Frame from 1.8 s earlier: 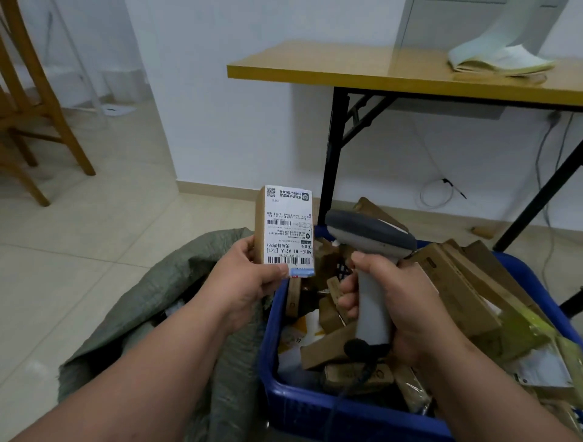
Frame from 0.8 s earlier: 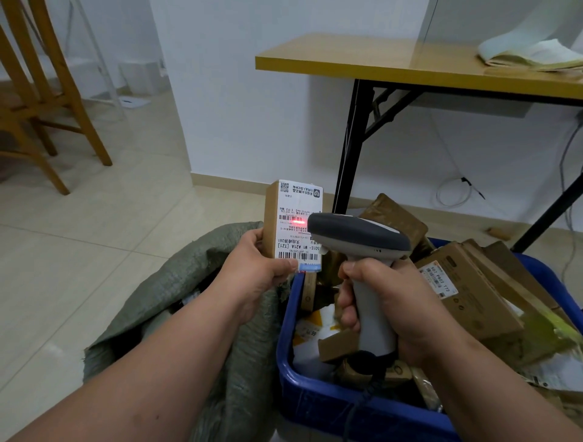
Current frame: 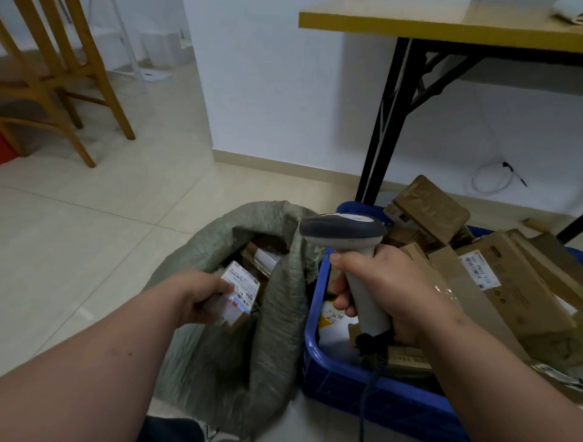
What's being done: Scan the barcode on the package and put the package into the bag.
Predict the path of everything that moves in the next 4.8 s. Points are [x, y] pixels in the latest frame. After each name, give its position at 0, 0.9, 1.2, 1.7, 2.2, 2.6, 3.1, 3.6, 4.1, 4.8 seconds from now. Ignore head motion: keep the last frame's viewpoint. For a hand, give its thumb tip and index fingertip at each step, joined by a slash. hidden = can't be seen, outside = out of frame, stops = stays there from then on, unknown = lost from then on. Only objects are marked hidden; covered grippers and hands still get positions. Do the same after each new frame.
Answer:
gray handheld barcode scanner: [355, 264] [452, 265] [484, 276] [520, 274] [467, 286] [469, 275] [463, 270] [455, 274] [442, 268] [364, 256]
cardboard box with 6206 sticker: [414, 335] [414, 335] [452, 328] [450, 273] [371, 237] [338, 224] [339, 232] [337, 237] [324, 236] [241, 272]
left hand: [232, 293]/[229, 295] [364, 311]/[354, 271] [391, 352]/[395, 310] [373, 269]/[369, 270] [314, 217]/[320, 220] [295, 229]/[305, 237] [299, 243]/[313, 238] [301, 239]/[309, 242] [289, 233]/[295, 241] [220, 275]/[222, 275]
right hand: [329, 257]/[330, 274] [423, 252]/[422, 259] [455, 263]/[452, 271] [487, 257]/[483, 266] [438, 294]/[443, 289] [439, 283]/[444, 291] [433, 279]/[443, 291] [434, 287]/[433, 291] [420, 276]/[422, 292] [345, 260]/[350, 269]

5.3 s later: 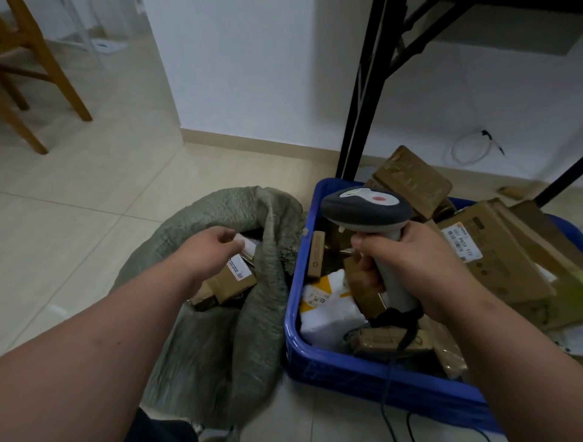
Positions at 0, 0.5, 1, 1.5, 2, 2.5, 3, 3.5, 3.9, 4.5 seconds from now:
gray handheld barcode scanner: [376, 239] [458, 259] [491, 255] [464, 255] [460, 237] [448, 243] [462, 219] [451, 245] [440, 249] [431, 244]
taped box with 010 label: [390, 341] [396, 342] [374, 286] [324, 224] [327, 201] [385, 223] [370, 211] [312, 173] [313, 184] [312, 189]
left hand: [242, 239]/[235, 230] [401, 344]/[392, 305] [353, 254]/[364, 246] [271, 212]/[285, 209] [263, 205]/[277, 180] [341, 242]/[387, 226] [339, 221]/[322, 205] [256, 181]/[253, 185] [255, 184]/[257, 186] [252, 187]/[254, 191]
right hand: [351, 238]/[357, 254] [431, 257]/[433, 264] [462, 249]/[465, 260] [432, 249]/[435, 265] [437, 205]/[427, 222] [410, 220]/[402, 222] [414, 222]/[431, 205] [419, 250]/[425, 257] [409, 257]/[426, 274] [408, 255]/[422, 276]

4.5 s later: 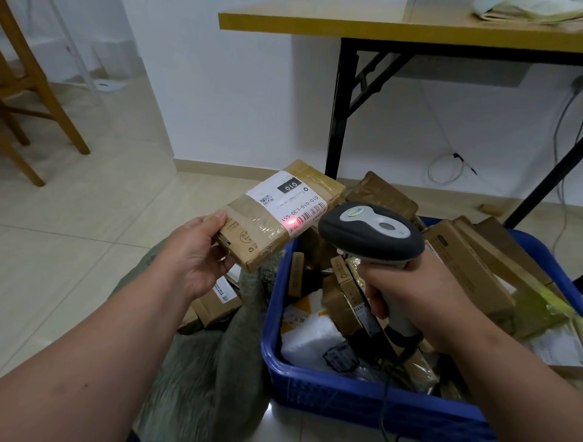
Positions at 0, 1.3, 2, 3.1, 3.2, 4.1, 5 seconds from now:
gray handheld barcode scanner: [378, 260] [312, 257] [435, 270] [444, 284] [446, 283] [446, 250] [396, 247]
taped box with 010 label: [281, 213] [203, 296] [228, 294] stops
wide flat cardboard box with white and blue label: [397, 289] [397, 289] [397, 289] [394, 290] [394, 291] [363, 221] [320, 217]
left hand: [226, 213]/[227, 217] [191, 278]/[183, 276] [320, 261]/[315, 254] [417, 294]/[396, 283] [415, 295]/[390, 280] [321, 251]/[338, 233] [289, 216]/[294, 221]
right hand: [359, 270]/[372, 288] [293, 261]/[300, 264] [409, 265]/[416, 265] [425, 283]/[430, 280] [428, 280]/[432, 277] [420, 236]/[417, 229] [369, 245]/[371, 246]

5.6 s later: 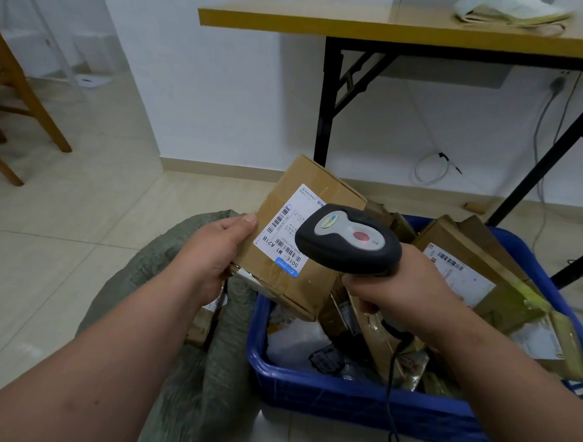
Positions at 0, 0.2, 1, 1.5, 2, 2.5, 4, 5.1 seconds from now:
gray handheld barcode scanner: [357, 257] [357, 259] [345, 257] [300, 259] [285, 262] [325, 256] [429, 270] [363, 255]
wide flat cardboard box with white and blue label: [299, 237] [302, 241] [281, 239] [151, 259] [195, 272] [201, 269] stops
long box wrapped in glossy yellowish tape: [375, 339] [375, 339] hidden hidden hidden hidden [331, 251] [253, 231]
left hand: [254, 215]/[268, 225] [257, 217]/[268, 231] [242, 215]/[253, 226] [138, 241]/[142, 259] [180, 278]/[165, 271] [211, 236]/[208, 227] [314, 249]/[316, 245] [265, 236]/[300, 253]
right hand: [346, 283]/[353, 277] [348, 285]/[359, 282] [335, 280]/[348, 286] [291, 274]/[299, 277] [270, 275]/[278, 276] [306, 260]/[313, 257] [404, 266]/[413, 260] [340, 262]/[331, 253]

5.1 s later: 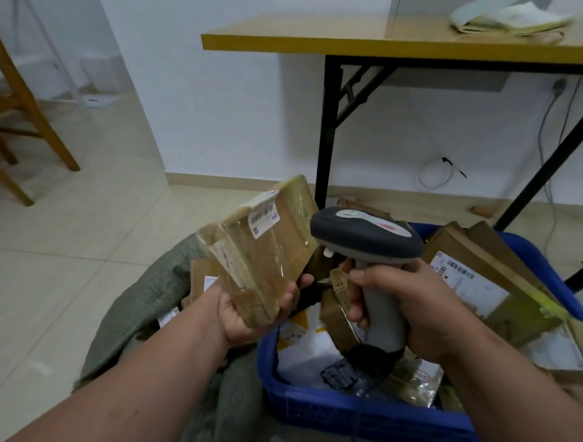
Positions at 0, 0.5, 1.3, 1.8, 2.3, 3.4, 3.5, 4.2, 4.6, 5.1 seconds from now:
gray handheld barcode scanner: [373, 272] [372, 272] [368, 267] [311, 276] [282, 283] [248, 254] [244, 247] [263, 184] [273, 101] [269, 179]
long box wrapped in glossy yellowish tape: [261, 250] [269, 253] [254, 247] [163, 297] [211, 298] [218, 312] stops
green woven sack: [173, 337] [173, 337] [173, 337] [173, 337] [173, 337] [182, 335] [180, 333] [177, 299] [134, 265] [175, 311]
left hand: [273, 252]/[308, 269] [276, 254]/[313, 272] [262, 255]/[288, 265] [144, 283]/[146, 300] [197, 284]/[192, 271] [148, 314]/[148, 302] [154, 312]/[161, 305] [99, 229]/[83, 193] [19, 87]/[9, 59] [95, 266]/[88, 265]
right hand: [350, 280]/[340, 269] [350, 285]/[345, 282] [343, 278]/[338, 272] [291, 284]/[290, 282] [262, 291]/[266, 288] [236, 260]/[243, 262] [233, 250]/[237, 251] [248, 186]/[256, 184] [254, 112]/[258, 106] [256, 189]/[262, 190]

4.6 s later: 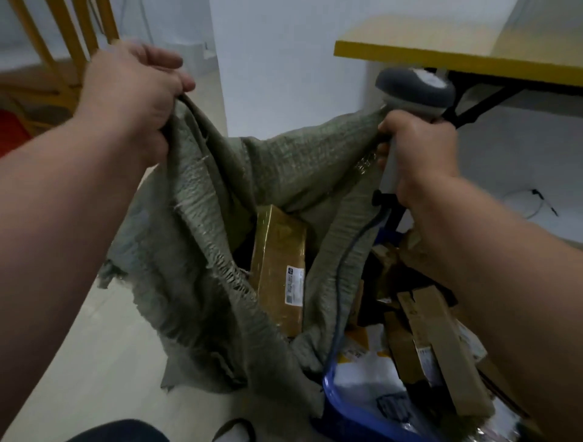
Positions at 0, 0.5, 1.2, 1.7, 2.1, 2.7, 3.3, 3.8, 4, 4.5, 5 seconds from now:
gray handheld barcode scanner: [407, 118] [364, 192] [358, 218] [309, 244] [319, 280] [434, 295] [530, 332] [502, 360] [539, 349] outside outside
cardboard box with 050 label: [452, 351] [452, 351] [452, 351] [452, 351] [452, 351] [452, 351] [452, 351] [450, 345] [469, 335] [476, 290] [410, 255]
green woven sack: [241, 260] [250, 302] [254, 304] [259, 301] [261, 304] [265, 282] stops
left hand: [180, 82]/[180, 57] [188, 248]/[182, 245] [211, 244]/[197, 207] [222, 236]/[220, 227] [193, 279]/[194, 245] [302, 288]/[295, 255] [420, 307]/[407, 286] [468, 361]/[464, 369] [474, 345]/[483, 330] [521, 320]/[449, 300] [389, 256]/[378, 229]
right hand: [382, 127]/[387, 122] [347, 200]/[352, 202] [342, 223]/[370, 210] [298, 250]/[299, 248] [320, 292]/[333, 294] [417, 303]/[424, 313] [511, 333]/[510, 335] [486, 352]/[488, 361] [513, 342]/[514, 338] [567, 317]/[562, 296] [551, 304]/[556, 288]

